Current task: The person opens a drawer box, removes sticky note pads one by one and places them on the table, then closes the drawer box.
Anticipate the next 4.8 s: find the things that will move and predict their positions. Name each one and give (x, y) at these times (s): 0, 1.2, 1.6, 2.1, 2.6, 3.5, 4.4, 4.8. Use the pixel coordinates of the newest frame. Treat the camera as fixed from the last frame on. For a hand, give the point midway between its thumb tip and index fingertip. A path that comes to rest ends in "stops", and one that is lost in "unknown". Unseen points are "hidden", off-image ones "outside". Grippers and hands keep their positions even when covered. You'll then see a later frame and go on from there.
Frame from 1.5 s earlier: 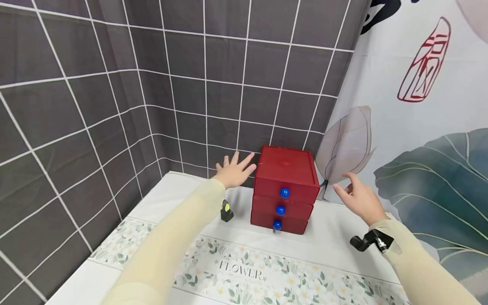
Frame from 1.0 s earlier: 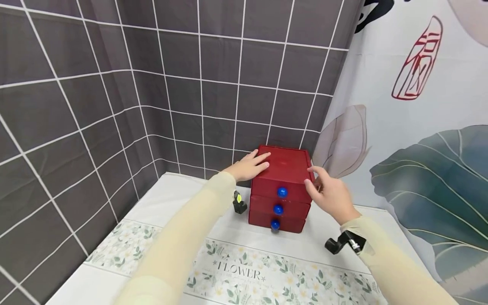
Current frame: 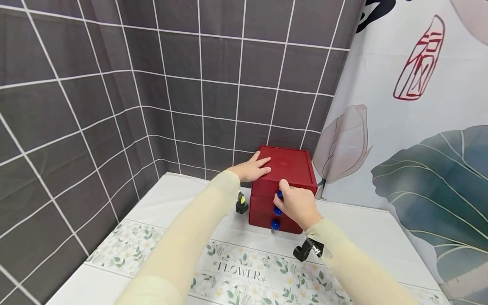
red drawer with blue knob: (281, 191) (282, 202) (281, 206) (283, 211) (282, 215) (283, 220) stops
right hand: (283, 195) (284, 208) (284, 212) (285, 217) (284, 221) (285, 227) (292, 209) (287, 203)

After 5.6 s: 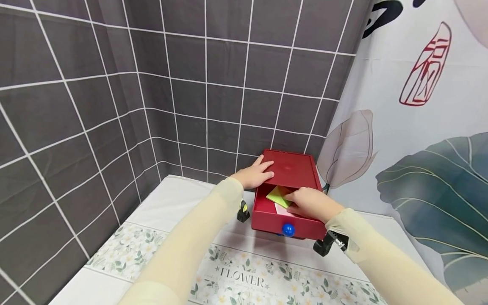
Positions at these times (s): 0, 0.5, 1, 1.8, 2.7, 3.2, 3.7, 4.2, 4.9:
yellow-green sticky note pad: (280, 197) (282, 198) (284, 199) (292, 197) (322, 180) (341, 181) (344, 195) (337, 203) (334, 215)
right hand: (289, 209) (292, 211) (296, 209) (303, 192) (343, 176) (363, 179) (361, 193) (349, 206) (345, 220)

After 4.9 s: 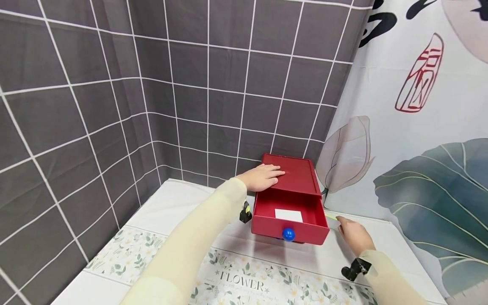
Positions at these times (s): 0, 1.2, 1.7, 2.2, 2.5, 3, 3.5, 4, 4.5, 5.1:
yellow-green sticky note pad: (332, 218) (330, 240) (330, 231) (330, 227) (331, 232) stops
right hand: (344, 223) (335, 250) (331, 241) (329, 239) (331, 230) (336, 193) (301, 206) (294, 222) (295, 219) (292, 216)

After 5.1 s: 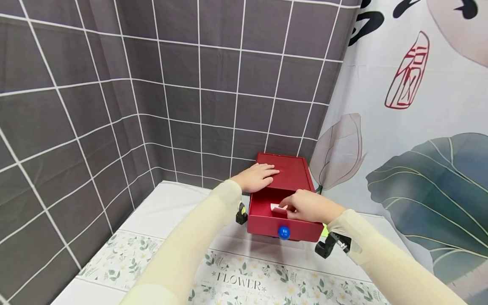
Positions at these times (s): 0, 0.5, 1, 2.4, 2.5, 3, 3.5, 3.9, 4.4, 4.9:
pink sticky note pad: (280, 208) (284, 203) (290, 198) (321, 180) (324, 180) (336, 187) (345, 202) (346, 214) (346, 223) (345, 227)
right hand: (287, 214) (296, 206) (302, 198) (340, 179) (342, 180) (350, 188) (356, 203) (355, 216) (357, 226) (356, 235)

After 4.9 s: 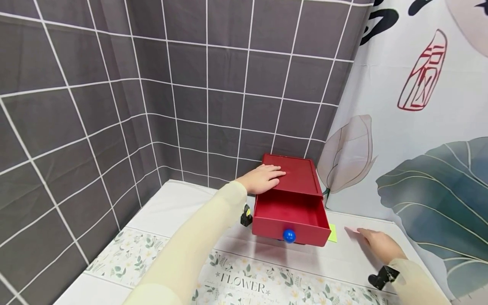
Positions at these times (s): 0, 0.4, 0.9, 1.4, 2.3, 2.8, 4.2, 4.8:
right hand: (365, 240) (366, 252) (364, 249) (363, 245) (344, 208) (301, 237) (292, 236) (293, 229)

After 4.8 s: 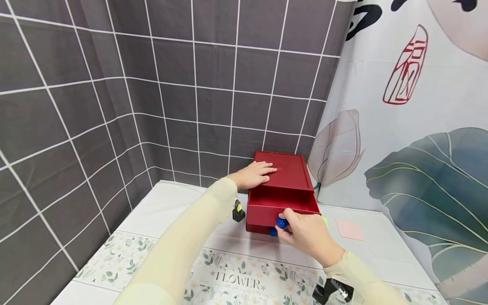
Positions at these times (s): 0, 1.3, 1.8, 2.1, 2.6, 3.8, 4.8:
red drawer with blue knob: (283, 218) (280, 201) (280, 198) stops
right hand: (285, 225) (280, 208) (280, 203) (280, 202) (280, 202) (282, 215) (278, 218)

